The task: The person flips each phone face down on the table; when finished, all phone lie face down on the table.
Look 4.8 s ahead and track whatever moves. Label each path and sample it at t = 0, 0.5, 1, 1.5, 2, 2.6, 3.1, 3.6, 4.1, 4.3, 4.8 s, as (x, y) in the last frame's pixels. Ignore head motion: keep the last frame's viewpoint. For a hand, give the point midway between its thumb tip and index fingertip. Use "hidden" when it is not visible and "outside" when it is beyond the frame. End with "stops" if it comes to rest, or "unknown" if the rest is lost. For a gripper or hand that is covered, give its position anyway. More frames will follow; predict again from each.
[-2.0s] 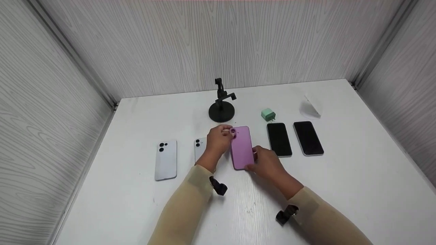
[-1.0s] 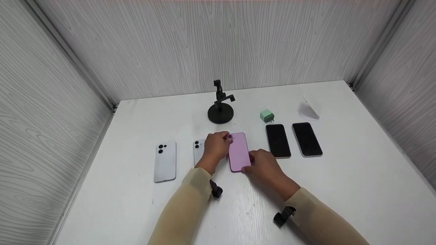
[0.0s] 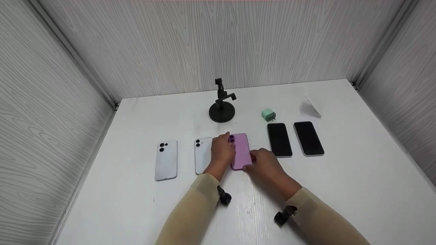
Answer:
left hand: (228, 134) (228, 133) (228, 133) (228, 133) (241, 130) (266, 138) (271, 142) (271, 143) stops
right hand: (242, 159) (246, 158) (279, 145) (280, 146) (280, 145) (280, 146) (280, 147) (281, 145) (283, 141) stops

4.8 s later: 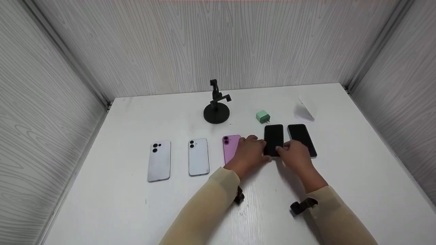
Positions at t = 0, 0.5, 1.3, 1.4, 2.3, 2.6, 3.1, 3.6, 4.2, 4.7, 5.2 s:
mint green phone: (273, 140) (272, 138) (272, 145) (273, 146) (270, 147) (273, 148) (275, 150) (275, 150) (273, 148) stops
left hand: (265, 148) (268, 150) (265, 129) (266, 128) (264, 134) (263, 129) (261, 130) (262, 129) (260, 130) (258, 131) (257, 134)
right hand: (277, 145) (275, 143) (276, 151) (276, 153) (270, 158) (268, 163) (279, 157) (280, 160) (279, 156) (277, 156) (276, 156)

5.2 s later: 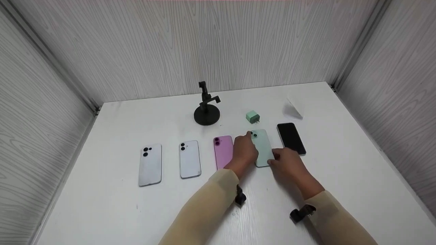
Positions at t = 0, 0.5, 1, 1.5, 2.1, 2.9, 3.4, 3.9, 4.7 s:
left hand: (247, 134) (247, 136) (247, 136) (247, 136) (247, 136) (246, 137) (248, 134) (266, 125) (278, 124)
right hand: (266, 155) (266, 154) (270, 153) (292, 146) (293, 149) (304, 143) (304, 144) (303, 145) (296, 149)

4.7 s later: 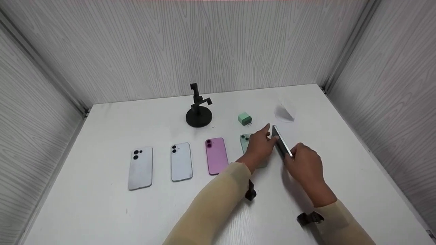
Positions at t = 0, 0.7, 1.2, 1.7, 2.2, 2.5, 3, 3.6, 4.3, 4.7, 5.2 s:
light blue phone: (281, 144) (277, 146) (281, 144) (283, 143) (283, 144) (285, 145) (288, 145) (292, 145) (289, 147) stops
left hand: (270, 126) (267, 132) (269, 128) (270, 128) (271, 129) (272, 128) (276, 133) (281, 144) (281, 149) stops
right hand: (287, 151) (278, 158) (280, 161) (281, 158) (291, 149) (289, 152) (292, 151) stops

